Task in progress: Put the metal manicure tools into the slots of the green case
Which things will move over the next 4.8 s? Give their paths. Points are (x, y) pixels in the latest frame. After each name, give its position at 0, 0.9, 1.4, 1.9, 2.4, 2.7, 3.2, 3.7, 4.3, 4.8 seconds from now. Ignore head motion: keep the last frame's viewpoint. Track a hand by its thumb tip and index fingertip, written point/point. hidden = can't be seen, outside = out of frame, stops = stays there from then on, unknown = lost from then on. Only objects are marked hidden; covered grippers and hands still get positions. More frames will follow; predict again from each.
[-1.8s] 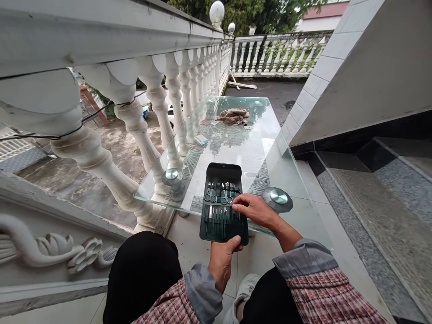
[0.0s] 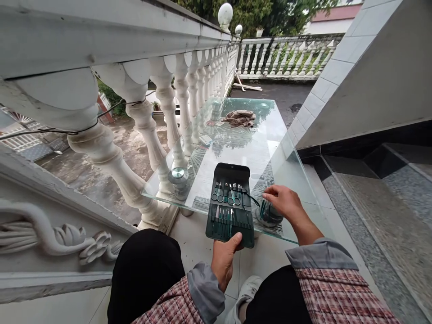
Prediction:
slim green cuticle pusher: hidden hidden hidden (233, 215) (228, 215) (228, 215) (254, 195) hidden hidden hidden
thin dark manicure tool: hidden hidden hidden hidden hidden hidden hidden hidden (266, 207) (256, 226)
left hand: (242, 234)/(230, 220) (238, 232)/(226, 219) (238, 233)/(226, 219) (235, 230)/(223, 215) (234, 231)/(222, 215) (230, 228)/(222, 216) (231, 229)/(223, 217) (238, 235)/(229, 222) (236, 234)/(228, 223) (234, 233)/(230, 224)
right hand: (261, 196)/(262, 197) (241, 196)/(239, 197) unknown

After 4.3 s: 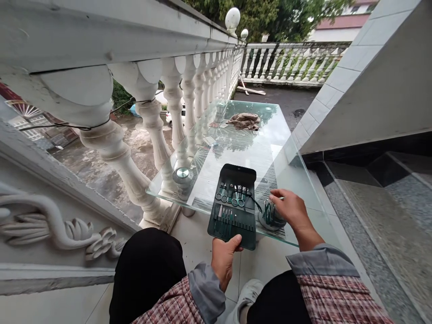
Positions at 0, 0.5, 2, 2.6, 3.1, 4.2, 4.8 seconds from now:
thin dark manicure tool: (272, 210) (262, 229) hidden hidden hidden hidden hidden
slim green manicure tool: hidden hidden (230, 220) (268, 209) hidden hidden hidden
slim green manicure tool: hidden hidden hidden hidden (228, 217) (230, 207) (277, 213)
left hand: (242, 236)/(234, 224) (241, 235)/(235, 226) (239, 235)/(234, 225) (225, 225)/(224, 221) (227, 227)/(224, 219) (220, 228)/(228, 233) (223, 228)/(230, 231)
right hand: (269, 197)/(267, 196) (260, 209)/(259, 211) (233, 208)/(238, 214) (267, 198)/(269, 202) (227, 208)/(227, 210) (228, 196)/(231, 198) (272, 200)/(276, 204)

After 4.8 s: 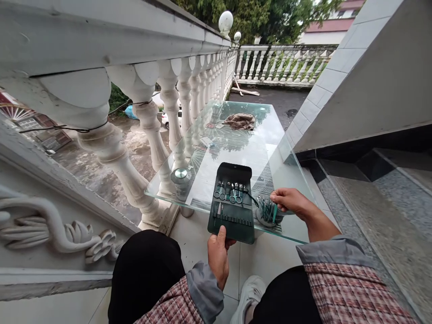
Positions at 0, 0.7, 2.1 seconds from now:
flat metal nail file: (219, 211) (220, 210) (252, 192)
left hand: (222, 226)/(229, 228) (217, 222)/(218, 219) (206, 221)/(214, 217)
right hand: (268, 197)/(272, 200) (226, 202)/(223, 203) (251, 186)/(255, 187)

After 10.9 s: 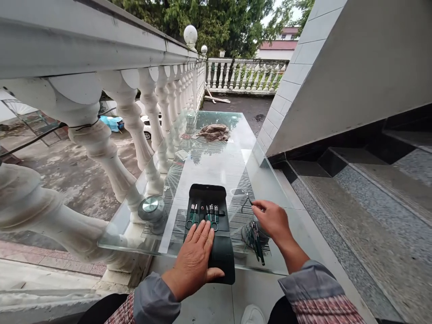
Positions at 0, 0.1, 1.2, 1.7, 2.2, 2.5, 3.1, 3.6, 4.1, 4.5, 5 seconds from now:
dark nail clipper: (216, 212) (216, 212) (216, 212) (216, 212) (216, 212) (216, 212) (216, 212) (216, 212) (216, 211) (214, 212) (250, 205)
left hand: (225, 277)/(215, 231) (224, 277)/(215, 231) (220, 260)/(218, 231) (219, 260)/(219, 231) (219, 260)/(218, 231) (222, 264)/(218, 231) (221, 270)/(220, 244) (221, 277)/(222, 248) stops
right hand: (256, 207)/(251, 205) (253, 205)/(247, 203) (258, 240)/(255, 224) (252, 234)/(245, 225) (264, 244)/(263, 224) (247, 248)/(251, 222) (221, 213)/(216, 209) (212, 209)/(212, 210) (214, 208)/(211, 204) (217, 197)/(217, 194) (250, 196)/(251, 193)

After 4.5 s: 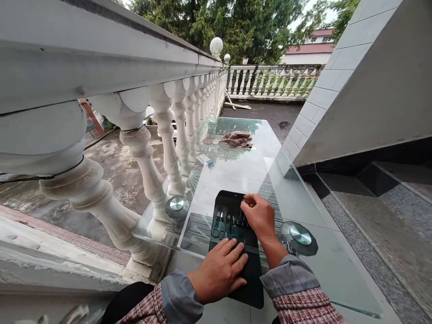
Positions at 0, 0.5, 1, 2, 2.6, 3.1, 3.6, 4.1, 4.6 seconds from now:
dark nail clipper: (242, 217) (278, 215) (275, 213) (280, 216) stops
small green-handled scissors: hidden (235, 229) (235, 229) (239, 235) (243, 237) (252, 249) (273, 216) stops
left hand: (248, 287)/(249, 258) (248, 284)/(249, 257) (248, 285)/(249, 258) (246, 277)/(239, 244) (244, 279)/(239, 248) (244, 278)/(241, 238) (223, 237)/(225, 232) (220, 239)/(220, 230) (221, 241)/(218, 239)
right hand: (245, 203)/(244, 199) (279, 205)/(279, 202) (273, 205)/(274, 202) (247, 243)/(246, 247) (253, 244)/(246, 244) (262, 253)/(257, 256) (278, 217)/(274, 218) (250, 230)/(246, 232) (233, 230)/(233, 227)

